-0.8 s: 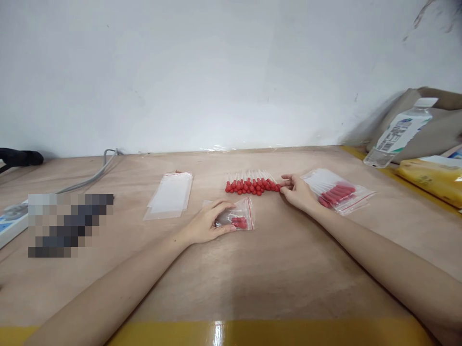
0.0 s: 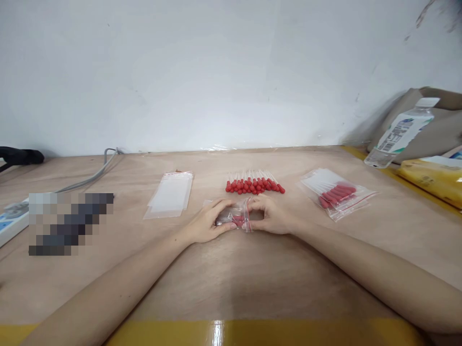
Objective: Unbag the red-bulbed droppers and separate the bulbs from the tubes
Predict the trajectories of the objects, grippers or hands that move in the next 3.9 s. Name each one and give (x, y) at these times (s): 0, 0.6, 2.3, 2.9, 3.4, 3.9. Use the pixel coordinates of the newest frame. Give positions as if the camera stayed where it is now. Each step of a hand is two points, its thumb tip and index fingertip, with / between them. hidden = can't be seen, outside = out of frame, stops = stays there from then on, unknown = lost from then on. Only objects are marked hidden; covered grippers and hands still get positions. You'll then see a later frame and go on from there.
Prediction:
clear zip bag: (230, 215) (232, 215) (215, 226) (204, 218) (170, 193) (170, 195)
clear zip bag: (334, 189) (334, 189) (333, 191) (332, 191) (320, 179) (230, 216)
bunch of red-bulbed droppers: (234, 220) (246, 207) hidden hidden hidden hidden
left hand: (235, 225)/(237, 204) (235, 229)/(238, 203) (224, 208)/(223, 216) (206, 195)/(199, 195) (169, 179)/(155, 169) (214, 193)/(219, 187)
right hand: (244, 228)/(244, 222) (250, 214)/(246, 206) (296, 183)/(303, 178) (314, 187)/(316, 182) (300, 174)/(298, 170) (223, 228)/(222, 225)

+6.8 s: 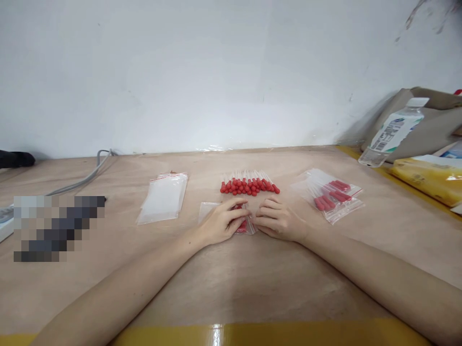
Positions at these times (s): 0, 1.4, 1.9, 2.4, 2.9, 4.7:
bunch of red-bulbed droppers: (235, 210) hidden hidden (229, 212) (230, 216) (218, 202)
pair of red-bulbed droppers: (237, 227) (232, 225) (228, 221) stops
left hand: (242, 218)/(253, 216) (239, 214)/(240, 216) (230, 207)/(241, 204) (230, 229)/(233, 203) (229, 228)/(232, 205) (224, 190)/(228, 195)
right hand: (256, 223)/(252, 224) (253, 215)/(254, 220) (254, 213)/(245, 210) (245, 212)/(244, 214) (239, 231)/(235, 215) (232, 205)/(221, 198)

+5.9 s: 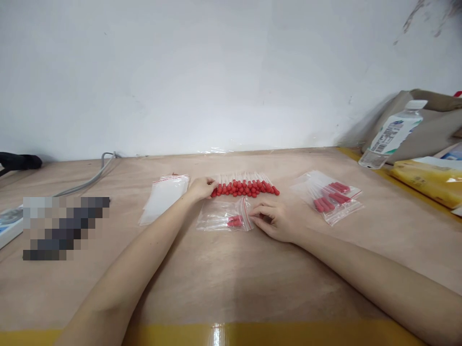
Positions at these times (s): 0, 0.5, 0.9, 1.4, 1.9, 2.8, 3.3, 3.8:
pair of red-bulbed droppers: (227, 222) (227, 222) (229, 223) (235, 219) (255, 207) (228, 223) (208, 186) hidden
left hand: (219, 183)/(218, 187) (212, 197)/(212, 194) (226, 229)/(233, 212) (229, 229)/(234, 210) (227, 229)/(236, 214) (233, 213)/(234, 213) (217, 185)/(211, 179) unknown
right hand: (256, 219)/(250, 218) (254, 216)/(246, 215) (243, 228)/(242, 224) (246, 221)/(244, 218) (266, 207)/(265, 201) (240, 236)/(229, 234) (248, 226)/(242, 224) (249, 227)/(241, 224)

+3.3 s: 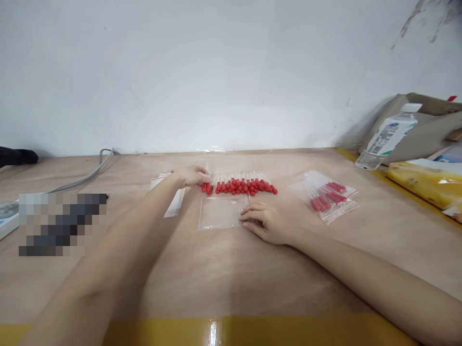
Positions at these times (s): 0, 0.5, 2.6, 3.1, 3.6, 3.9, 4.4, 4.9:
clear zip bag: (223, 212) (223, 212) (208, 203) (163, 194) stops
clear zip bag: (320, 197) (320, 197) hidden (259, 204) (239, 229) (240, 235) (240, 231) (247, 222)
bunch of red-bulbed droppers: hidden hidden hidden (261, 206) (239, 227) (238, 235) (239, 233) (245, 224)
pair of red-bulbed droppers: hidden hidden hidden (250, 209) (230, 219) (233, 222) (234, 221) (243, 210)

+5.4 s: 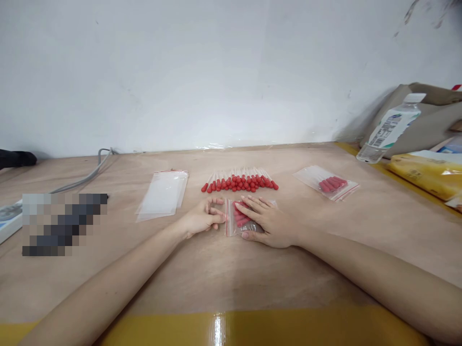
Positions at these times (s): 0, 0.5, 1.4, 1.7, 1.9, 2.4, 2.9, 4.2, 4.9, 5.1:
clear zip bag: (250, 218) (250, 218) (249, 215) (245, 213) (244, 213) (247, 213) (249, 212) (244, 212) stops
bunch of red-bulbed droppers: (246, 220) (247, 221) (245, 218) (244, 218) (244, 218) (244, 215) (240, 213) (223, 210) (180, 180) (195, 174)
left hand: (230, 218)/(224, 204) (233, 217)/(226, 203) (224, 214)/(222, 208) (223, 213)/(226, 212) (226, 213)/(229, 214) (239, 223)/(235, 212) (237, 219)/(240, 214) (214, 215)/(219, 206) (179, 184)/(181, 179) (194, 176)/(195, 173)

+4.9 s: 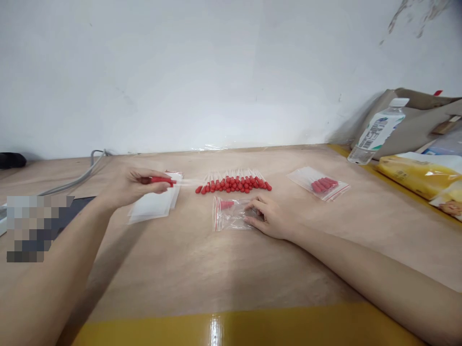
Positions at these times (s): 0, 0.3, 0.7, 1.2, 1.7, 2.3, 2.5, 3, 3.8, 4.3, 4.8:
bunch of red-bulbed droppers: (172, 182) (188, 175) (203, 179) (205, 182) (206, 183) (206, 183) (206, 183) (206, 183) hidden hidden hidden
pair of red-bulbed droppers: (233, 204) (233, 204) (233, 204) (233, 204) (233, 204) (234, 213) (232, 214) (226, 222) (196, 193) (203, 177) (214, 180)
left hand: (172, 186)/(175, 181) (188, 178)/(189, 175) (205, 180)/(203, 180) (203, 180)/(203, 177) (199, 179)/(200, 177) (231, 221)/(228, 215) (226, 219)/(223, 219) (213, 222)/(228, 217) (194, 196)/(191, 189) (202, 171)/(208, 168) (216, 184)/(221, 172)
right hand: (248, 219)/(246, 212) (248, 219)/(247, 213) (247, 219)/(247, 213) (248, 219)/(247, 214) (248, 221)/(245, 212) (249, 223)/(240, 206) stops

